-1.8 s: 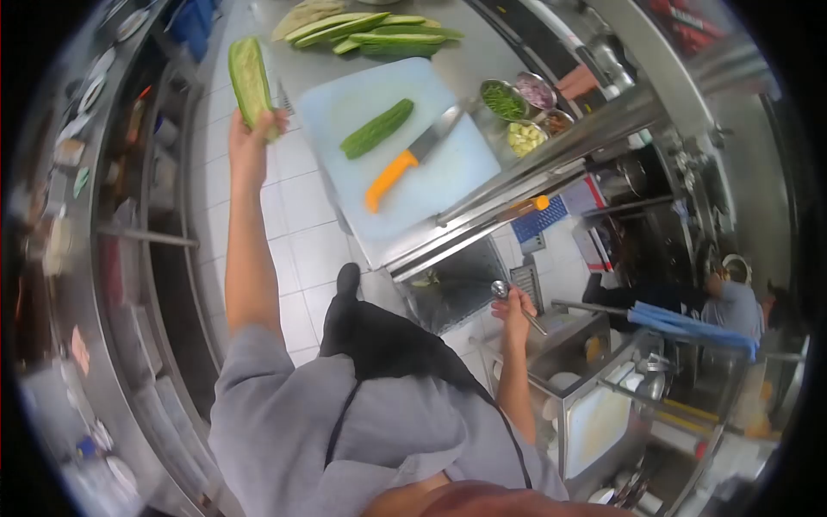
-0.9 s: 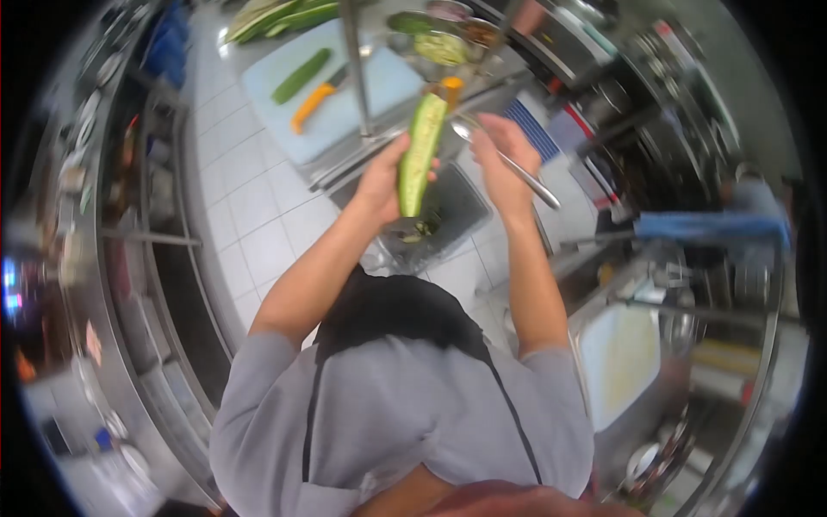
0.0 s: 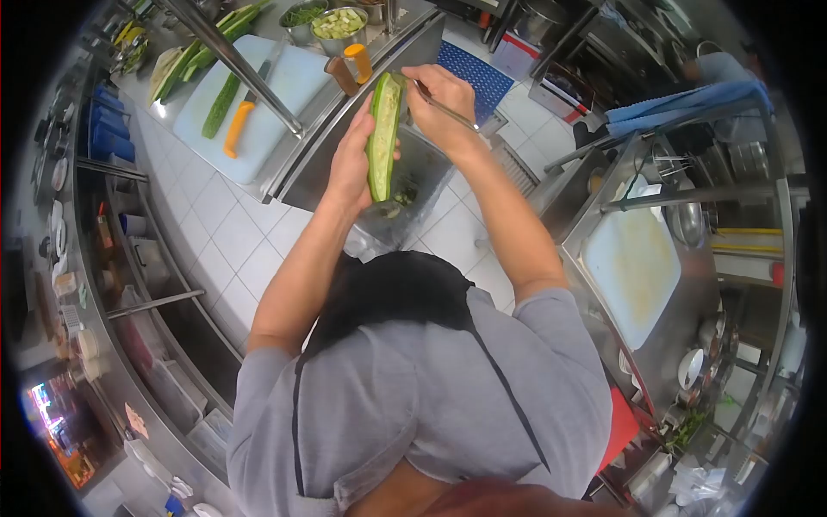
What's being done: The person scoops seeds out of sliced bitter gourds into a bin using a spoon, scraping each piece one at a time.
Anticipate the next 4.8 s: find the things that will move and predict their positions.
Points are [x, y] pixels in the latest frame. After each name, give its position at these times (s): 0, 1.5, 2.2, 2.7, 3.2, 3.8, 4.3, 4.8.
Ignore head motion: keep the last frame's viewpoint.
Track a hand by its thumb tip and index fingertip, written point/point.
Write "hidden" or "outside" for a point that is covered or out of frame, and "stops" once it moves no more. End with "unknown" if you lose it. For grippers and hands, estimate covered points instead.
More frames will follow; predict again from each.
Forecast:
short bitter gourd half: [382, 136] [374, 140] [383, 134] [384, 123] [386, 112] [387, 110] [393, 112] [379, 116]
metal spoon: [441, 105] [417, 131] [424, 128] [413, 131] [411, 137] [399, 174] [406, 166] [412, 157]
left hand: [371, 116]/[380, 96] [359, 135]/[371, 124] [365, 125]/[378, 120] [367, 119]/[376, 113] [366, 114]/[377, 104] [369, 111]/[377, 101] [389, 128]/[392, 110] [366, 123]/[375, 116]
right hand: [411, 82]/[407, 70] [396, 123]/[394, 117] [402, 121]/[400, 113] [393, 121]/[387, 115] [388, 125]/[380, 116] [378, 155]/[368, 152] [393, 133]/[381, 123] [373, 150]/[366, 141]

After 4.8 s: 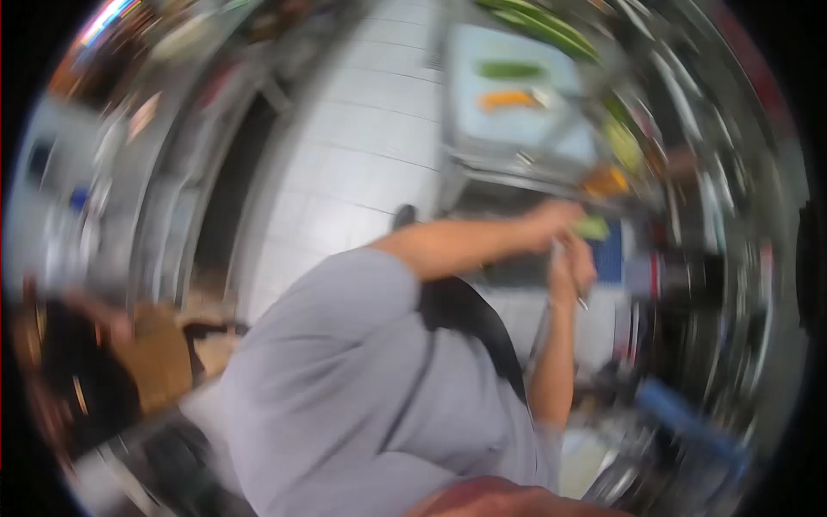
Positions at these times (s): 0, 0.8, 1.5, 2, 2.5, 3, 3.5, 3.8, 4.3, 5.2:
metal spoon: [574, 275] [602, 306] [576, 291] [574, 281] [570, 270] [561, 258] [563, 270] [564, 271] [567, 270] [575, 274]
left hand: [576, 222]/[583, 225] [580, 225]/[604, 223] [589, 190]/[595, 223] [573, 195]/[593, 231] [570, 191]/[582, 225] [549, 191]/[571, 210] [561, 211]/[578, 217] [569, 215]/[582, 219] [576, 216]/[590, 224] [567, 218]/[584, 218]
right hand: [564, 242]/[565, 231] [606, 280]/[607, 276] [581, 275]/[584, 267] [579, 265]/[581, 258] [575, 256]/[576, 253] [564, 236]/[567, 230] [564, 244]/[566, 236] [572, 248]/[574, 241] [571, 238]/[573, 233] [557, 244]/[559, 240]

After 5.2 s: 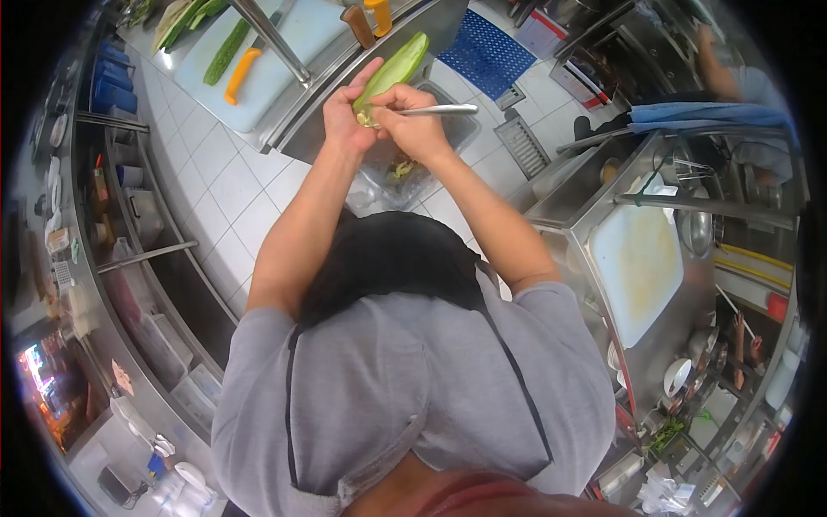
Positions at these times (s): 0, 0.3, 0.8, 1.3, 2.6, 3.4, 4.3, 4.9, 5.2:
short bitter gourd half: [392, 75] [386, 86] [390, 81] [402, 64] [401, 73] [195, 106] [225, 51] stops
metal spoon: [424, 111] [460, 91] [426, 92] [419, 107] [414, 128] [452, 147] [442, 121] [441, 119] [443, 128]
left hand: [359, 85]/[382, 62] [353, 96]/[377, 71] [373, 88]/[386, 65] [380, 75]/[395, 59] [372, 80]/[397, 60] [178, 123]/[187, 105] [378, 130]/[400, 106] [387, 122]/[404, 89] [253, 74]/[261, 71]
right hand: [375, 112]/[374, 108] [422, 86]/[422, 82] [411, 77]/[410, 72] [401, 85]/[395, 84] [385, 114]/[380, 109] [421, 141]/[422, 139] [427, 107]/[418, 106] [436, 109]/[435, 113] [429, 112]/[426, 118]

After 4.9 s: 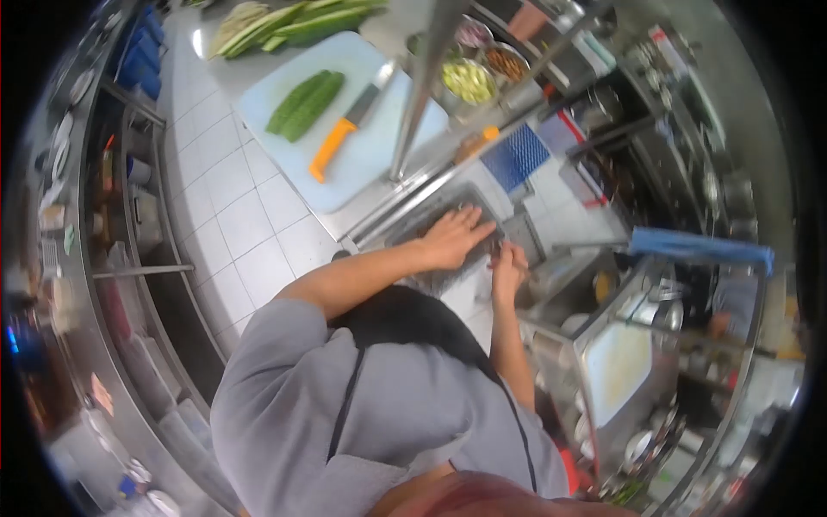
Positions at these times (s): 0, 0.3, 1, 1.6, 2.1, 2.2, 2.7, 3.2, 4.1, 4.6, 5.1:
long bitter gourd half: [256, 30] [256, 30] [248, 28] [232, 42] [323, 221] [403, 223] [509, 264] [503, 276] [475, 258] [478, 254] [489, 250]
metal spoon: [507, 252] [504, 258] [491, 298] [490, 260] [523, 253] [544, 252] [595, 273] [581, 261] [523, 237] [522, 249] [551, 223]
left hand: [464, 245]/[487, 222] [379, 176]/[383, 173] [261, 44]/[254, 30] [254, 52]/[238, 48] [373, 256]/[330, 176] [402, 245]/[421, 205] [523, 248]/[525, 235] [526, 254]/[527, 236] [495, 236]/[503, 247] [485, 242]/[496, 233] [494, 247]/[501, 224]
right hand: [506, 244]/[501, 244] [496, 241]/[490, 244] [483, 280]/[481, 278] [480, 248]/[477, 248] [514, 238]/[504, 228] [531, 240]/[528, 225] [587, 240]/[593, 228] [571, 231]/[571, 222] [512, 230]/[509, 216] [515, 242]/[512, 237] [547, 236]/[554, 221]

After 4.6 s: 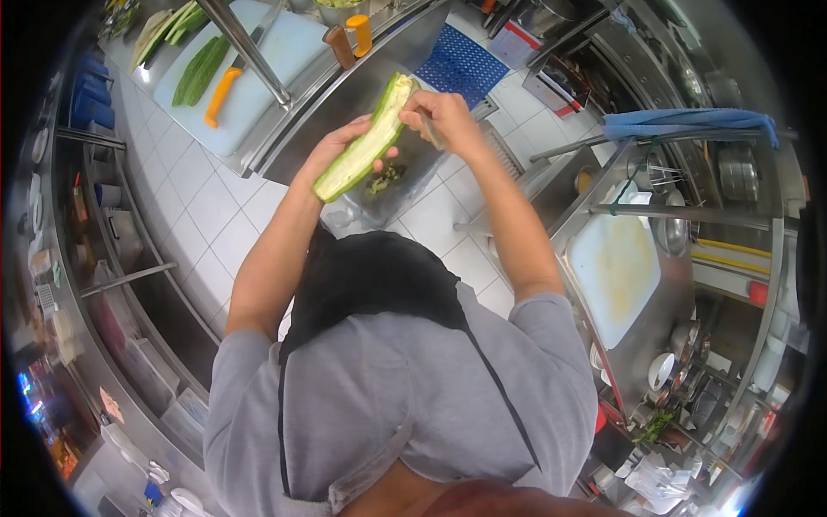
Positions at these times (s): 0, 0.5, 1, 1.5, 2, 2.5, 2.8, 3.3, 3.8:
long bitter gourd half: [371, 142] [377, 132] [388, 128] [377, 151] [372, 155] [369, 164] [374, 156] stops
metal spoon: [426, 125] [447, 84] [459, 84] [441, 130] [438, 132] [426, 159] [422, 155] [420, 157] [405, 155]
left hand: [367, 123]/[388, 115] [370, 122]/[387, 103] [386, 114]/[402, 99] [379, 133]/[396, 140] [374, 137]/[389, 143] [373, 143]/[385, 151] [371, 140]/[385, 142] [353, 164]/[364, 147] [362, 149]/[368, 142]
right hand: [412, 118]/[411, 116] [447, 99]/[451, 81] [452, 90]/[451, 85] [431, 136]/[429, 133] [424, 133]/[423, 131] [410, 155]/[410, 152] [408, 151]/[410, 150] [404, 151]/[402, 146] [393, 149]/[396, 148]

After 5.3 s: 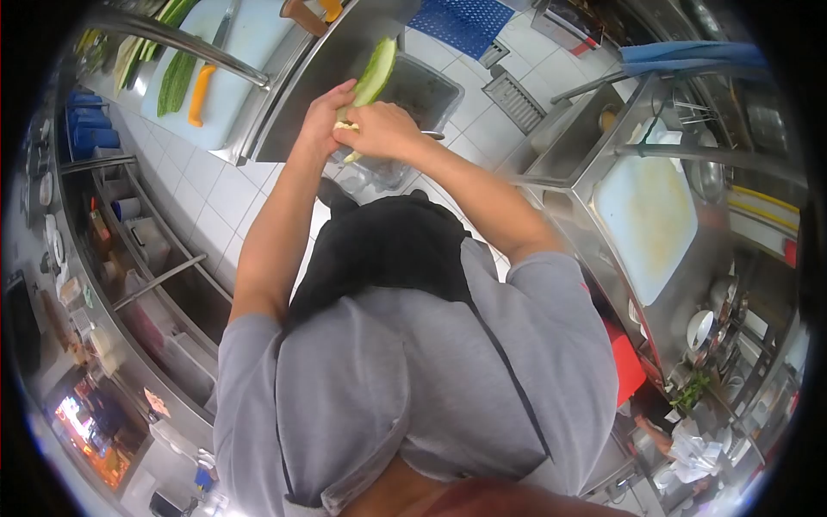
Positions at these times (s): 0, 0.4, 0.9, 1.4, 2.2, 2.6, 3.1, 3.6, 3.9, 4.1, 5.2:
long bitter gourd half: [371, 80] [344, 77] [350, 72] [359, 67] [371, 59] [367, 60] [354, 68] [319, 59] [333, 98] [349, 117] [239, 172]
metal spoon: [390, 129] [411, 111] [393, 78] [389, 103] [408, 92] [397, 114] [433, 125] [395, 127] [433, 84] [437, 74] [283, 91]
left hand: [353, 92]/[358, 81] [319, 100]/[328, 79] [337, 86]/[339, 70] [334, 77]/[345, 68] [346, 74]/[355, 61] [346, 75]/[354, 61] [331, 93]/[343, 66] [351, 90]/[336, 48] [271, 92]/[354, 74] [306, 119]/[357, 100] [229, 185]/[237, 153]
right hand: [340, 133]/[350, 126] [390, 94]/[404, 94] [370, 83]/[372, 81] [363, 110]/[366, 105] [378, 93]/[382, 88] [367, 116]/[370, 113] [404, 122]/[413, 116] [373, 103]/[380, 100] [403, 82]/[411, 64] [409, 77]/[412, 57] [286, 99]/[286, 90]

